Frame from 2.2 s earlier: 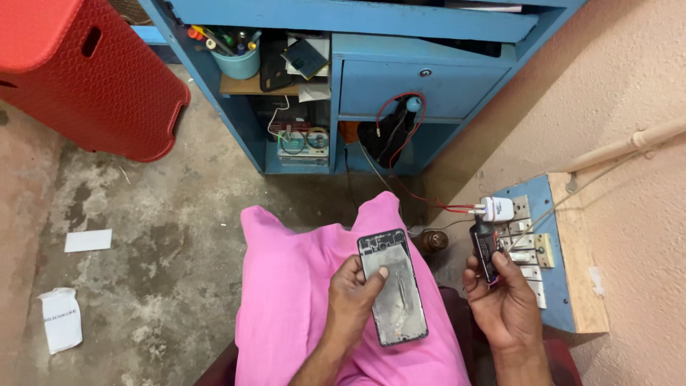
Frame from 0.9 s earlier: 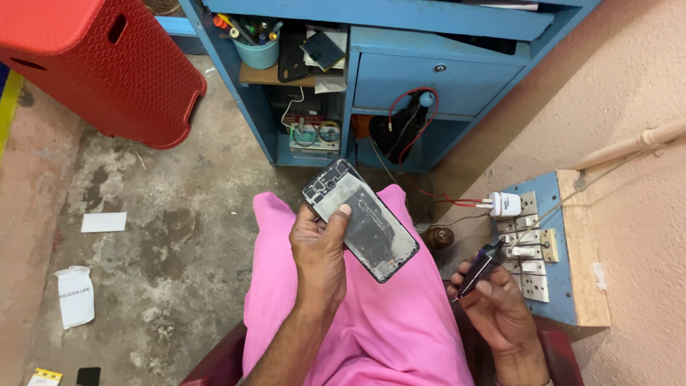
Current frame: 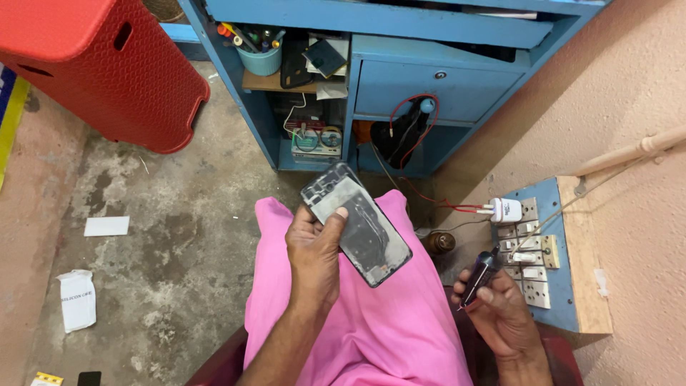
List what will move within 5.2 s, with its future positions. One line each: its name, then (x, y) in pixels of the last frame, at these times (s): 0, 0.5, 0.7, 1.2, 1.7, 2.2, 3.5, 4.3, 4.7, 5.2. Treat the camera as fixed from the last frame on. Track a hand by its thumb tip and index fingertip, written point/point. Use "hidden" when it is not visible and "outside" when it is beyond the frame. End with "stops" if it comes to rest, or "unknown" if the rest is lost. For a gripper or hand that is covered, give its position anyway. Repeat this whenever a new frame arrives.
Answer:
black and grey phone frame: (357, 225) (359, 282) (366, 283) (364, 290) (368, 289) (392, 268) (397, 271) stops
glue tube: (479, 279) (480, 279) (478, 279) (461, 271) (425, 264) (470, 269) (454, 250) (432, 244) (426, 242) (426, 241)
left hand: (341, 210)/(338, 195) (368, 283)/(381, 274) (364, 285)/(380, 270) (357, 288)/(379, 277) (364, 280)/(377, 280) (413, 275)/(417, 273) (402, 280)/(354, 223) (401, 281)/(362, 229) stops
right hand: (483, 293)/(479, 268) (485, 293)/(481, 268) (481, 294)/(477, 269) (449, 282)/(454, 261) (405, 289)/(405, 252) (449, 283)/(453, 255) (447, 262)/(447, 249) (428, 251)/(431, 237) (423, 248)/(427, 235) (422, 247)/(427, 233)

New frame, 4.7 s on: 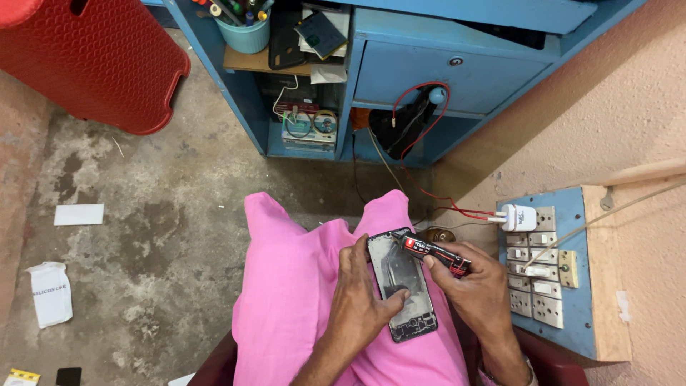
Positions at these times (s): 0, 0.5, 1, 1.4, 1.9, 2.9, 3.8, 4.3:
black and grey phone frame: (401, 285) (402, 285) (402, 285) (402, 285) (401, 285) (402, 285) (403, 279) (403, 270)
glue tube: (433, 253) (433, 252) (438, 254) (437, 253) (437, 254) (444, 256) (451, 275) (408, 256)
left hand: (404, 295)/(362, 234) (404, 296)/(362, 235) (404, 295)/(362, 234) (404, 296)/(362, 235) (404, 297)/(361, 234) (404, 296)/(362, 235) (398, 281)/(374, 239) (421, 276)/(417, 226)
right hand: (429, 260)/(434, 245) (428, 259)/(434, 243) (432, 258)/(439, 244) (431, 258)/(438, 244) (432, 258)/(441, 245) (437, 259)/(446, 245) (461, 293)/(439, 264) (444, 300)/(410, 228)

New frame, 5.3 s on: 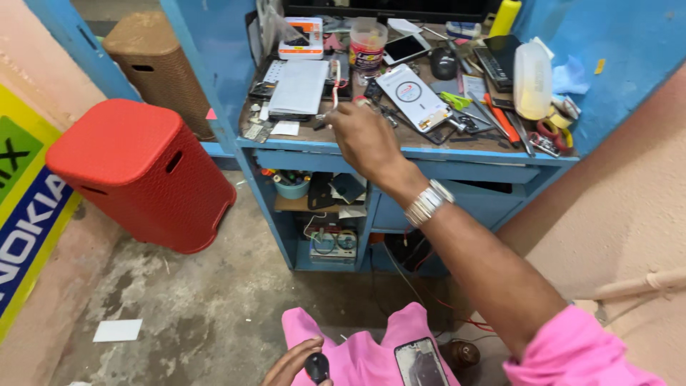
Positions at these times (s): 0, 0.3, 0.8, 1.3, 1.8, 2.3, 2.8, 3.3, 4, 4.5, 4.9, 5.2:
glue tube: (317, 368) (317, 365) (324, 364) (324, 340) (336, 347) (341, 354) (340, 353) (344, 346) (264, 69) (274, 75) (262, 87) (262, 87)
small black glue cap: (320, 123) (316, 120) (309, 114) (330, 204) (361, 333) (365, 355) (365, 355) (353, 335) hidden hidden hidden hidden
orange utility knife: (503, 120) (503, 120) (503, 120) (503, 120) (503, 120) (503, 120) (503, 120) (503, 120) (503, 120) (503, 120) (490, 117) (502, 86)
left hand: (327, 376)/(315, 351) (330, 373)/(315, 345) (335, 376)/(322, 347) (333, 352)/(319, 320) (351, 359)/(331, 326) (352, 369)/(335, 335) (353, 366)/(337, 331) (352, 355)/(338, 327) (271, 88)/(248, 53) (284, 78)/(270, 50) (309, 215)/(306, 199) (322, 276)/(317, 258)
right hand: (336, 129)/(330, 125) (328, 125)/(327, 125) (316, 122)/(311, 116) (359, 110)/(357, 99) (381, 316)/(370, 314) (378, 333)/(370, 326) (376, 330)/(367, 324) (358, 336)/(358, 326) (477, 324)/(466, 310) (514, 145)/(515, 139) (504, 141)/(522, 141) (522, 106)/(534, 107)

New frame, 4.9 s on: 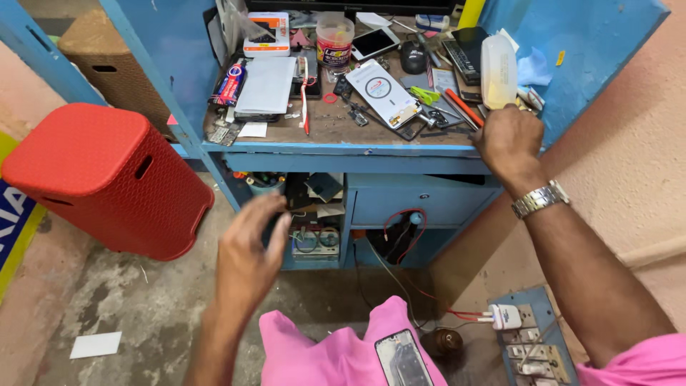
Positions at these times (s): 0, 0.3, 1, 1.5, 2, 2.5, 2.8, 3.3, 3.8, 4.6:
black and grey phone frame: (407, 371) (407, 371) (407, 371) (407, 371) outside outside stops
orange utility knife: (466, 109) (477, 79) (457, 374) outside outside outside outside outside outside outside
left hand: (285, 218)/(281, 201) (302, 279)/(296, 260) outside/(377, 361) outside/(381, 367) (405, 385)/(363, 336) outside/(364, 340) outside/(366, 337) (361, 364)/(350, 340) (392, 374)/(357, 335) (395, 376)/(355, 328)
right hand: (481, 133)/(499, 133) (497, 98)/(508, 98) (504, 377)/(486, 365) outside outside/(450, 376) outside outside outside outside outside

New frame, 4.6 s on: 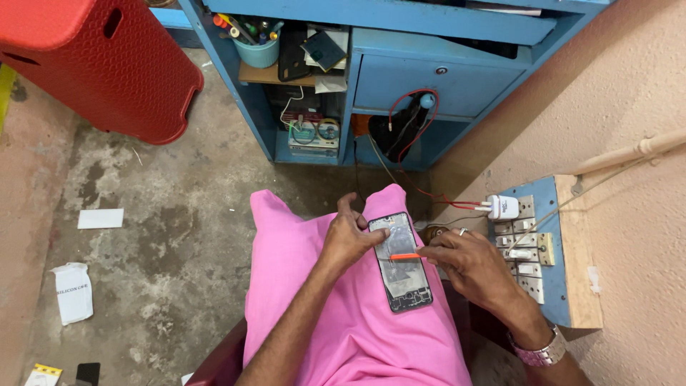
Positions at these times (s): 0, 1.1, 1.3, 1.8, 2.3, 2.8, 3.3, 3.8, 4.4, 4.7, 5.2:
orange utility knife: (416, 256) (442, 254) (435, 256) (429, 269) (433, 240) (425, 239) (437, 251) (447, 288) outside outside outside
left hand: (385, 235)/(349, 196) (385, 233)/(350, 194) (385, 234)/(350, 195) (386, 234)/(350, 195) (385, 234)/(352, 194) (385, 235)/(355, 192) (385, 235)/(353, 191) (387, 232)/(354, 188) (339, 227)/(301, 191) (331, 244)/(301, 213) (331, 248)/(303, 217)
right hand: (441, 263)/(419, 250) (459, 267)/(451, 251) (453, 270)/(446, 253) (452, 281)/(443, 267) (441, 248)/(443, 232) (431, 250)/(434, 238) (443, 262)/(446, 247) (455, 305)/(456, 287) outside outside outside

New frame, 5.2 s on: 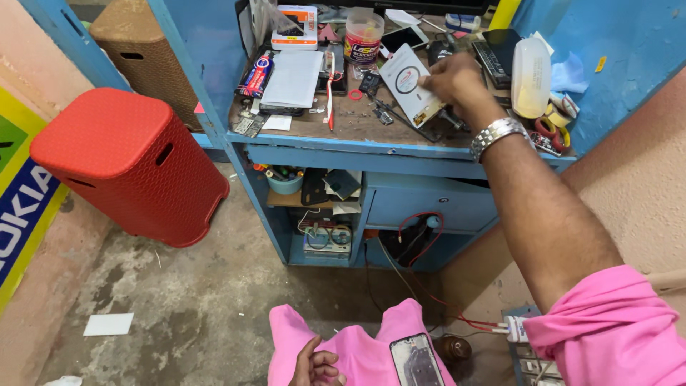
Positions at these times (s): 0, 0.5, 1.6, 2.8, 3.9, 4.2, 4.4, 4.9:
white-backed phone display panel: (412, 86) (389, 241) outside outside outside outside outside outside
clear protective film: hidden hidden hidden hidden hidden outside (448, 311) (470, 89)
left hand: (343, 375)/(315, 336) (352, 307)/(348, 283) (363, 352)/(367, 325) (365, 377)/(362, 342) outside/(365, 347) outside/(361, 348) (347, 381)/(345, 344) (309, 384)/(316, 358)
right hand: (418, 84)/(426, 78) (418, 243)/(408, 239) (394, 342)/(388, 323) (377, 367)/(384, 361) outside (433, 360)/(419, 364) (468, 285)/(463, 277) (488, 74)/(508, 68)

